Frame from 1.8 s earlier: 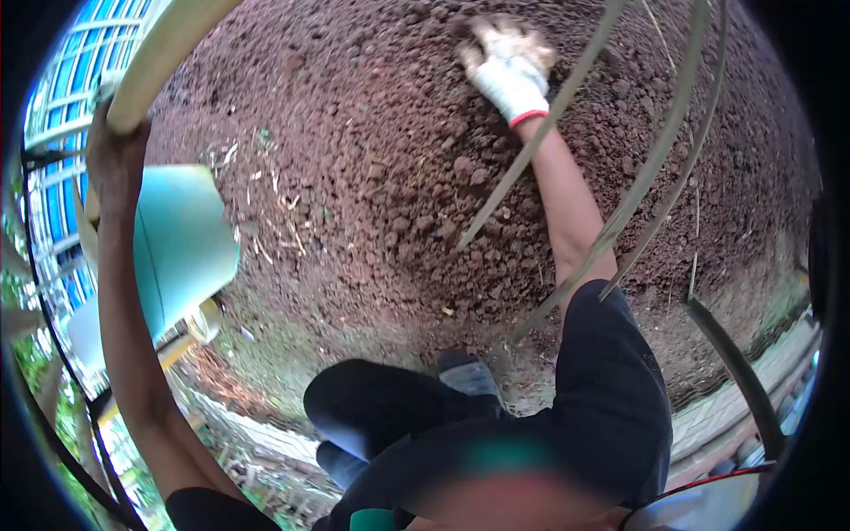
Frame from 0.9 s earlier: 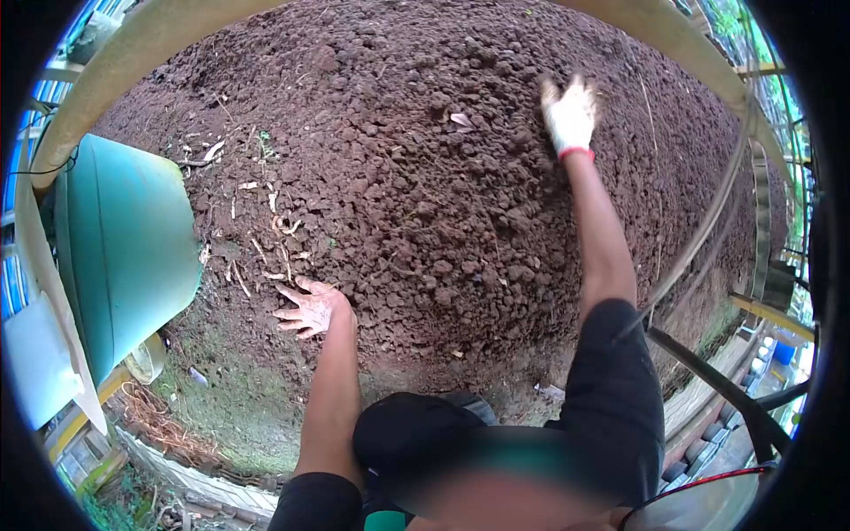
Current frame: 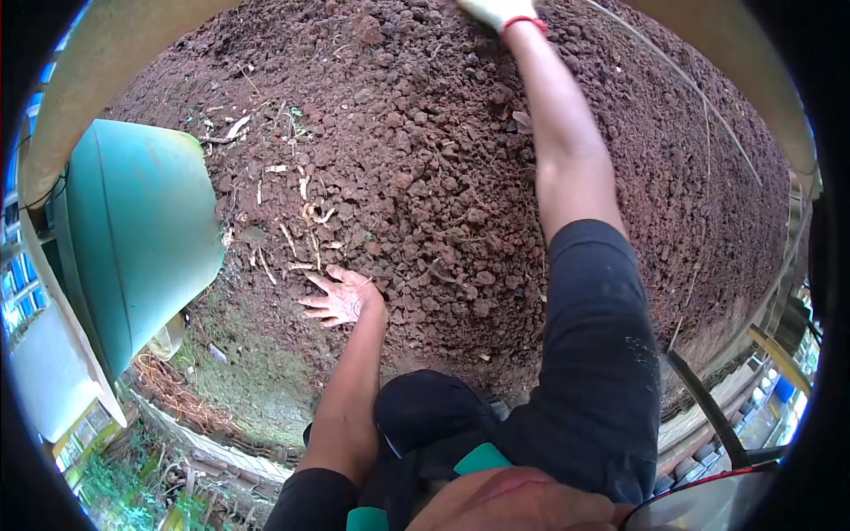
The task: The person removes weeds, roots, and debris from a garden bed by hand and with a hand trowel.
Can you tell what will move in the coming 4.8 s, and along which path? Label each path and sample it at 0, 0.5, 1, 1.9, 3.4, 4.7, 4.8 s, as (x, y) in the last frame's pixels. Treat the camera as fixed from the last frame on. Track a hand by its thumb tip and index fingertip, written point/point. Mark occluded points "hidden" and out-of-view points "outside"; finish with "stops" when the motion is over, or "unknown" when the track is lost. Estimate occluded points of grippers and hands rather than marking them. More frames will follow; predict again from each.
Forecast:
left hand: (327, 264)/(302, 273) (328, 264)/(303, 272) (329, 263)/(304, 267) (308, 462)/(308, 461) (357, 307)/(356, 284) (370, 183)/(363, 158) (348, 182)/(339, 155)
right hand: outside (554, 54)/(583, 67) (640, 225)/(664, 221) (539, 275)/(557, 258) (593, 298)/(610, 258) (553, 338)/(579, 321) (555, 333)/(584, 316)

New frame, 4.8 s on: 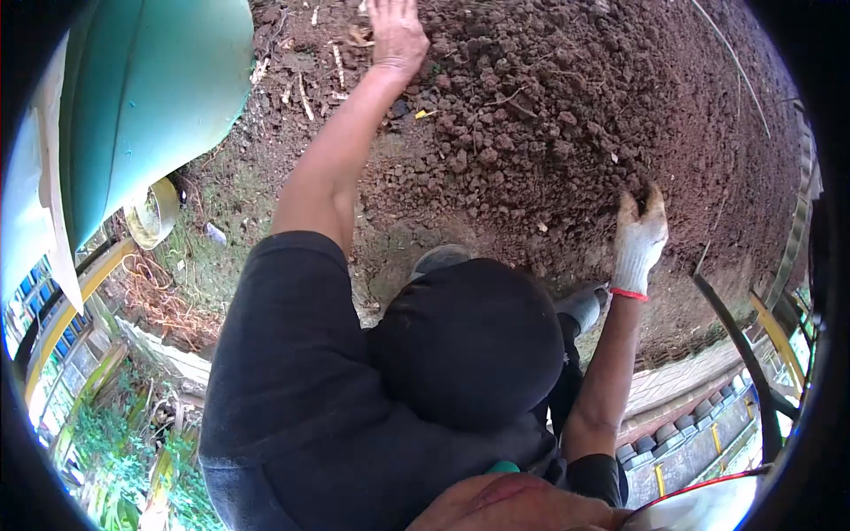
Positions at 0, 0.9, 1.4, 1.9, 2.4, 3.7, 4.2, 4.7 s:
bundle of thin bamboo sticks: hidden hidden hidden hidden (703, 226) (587, 148) (690, 152) (736, 186)
left hand: (419, 19)/outside (445, 12)/outside (444, 13)/outside (441, 11)/outside (432, 4)/outside (523, 173)/(534, 147) (651, 173)/(665, 135) (702, 199)/(715, 171)
right hand: (632, 191)/(655, 180) outside outside outside (728, 202)/(735, 172) (598, 380)/(598, 386) (622, 372)/(616, 379) (617, 374)/(612, 380)

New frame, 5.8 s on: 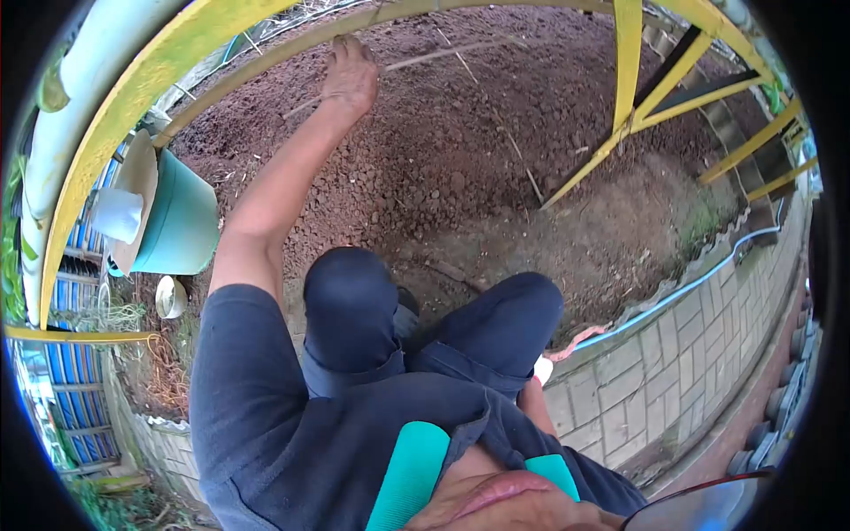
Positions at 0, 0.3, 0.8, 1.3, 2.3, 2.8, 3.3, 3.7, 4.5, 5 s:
bundle of thin bamboo sticks: (414, 60) hidden hidden hidden (325, 148) (396, 201) (379, 200) (326, 228) (317, 257) (381, 225)
left hand: (365, 72)/(360, 45) (367, 24)/outside (356, 34)/(356, 16) (350, 25)/(351, 24) (267, 263)/(266, 246) (274, 312)/(277, 308) (231, 317)/(227, 314) (248, 285)/(246, 278) (224, 300)/(222, 277) (218, 270)/(223, 245)
right hand: (532, 345)/(524, 361) (535, 348)/(527, 364) (531, 351)/(524, 368) (536, 351)/(530, 369) (544, 344)/(537, 357) (457, 208)/(477, 212) (327, 216)/(329, 213) (249, 277)/(250, 254) (210, 347)/(220, 286) (624, 173)/(577, 157)

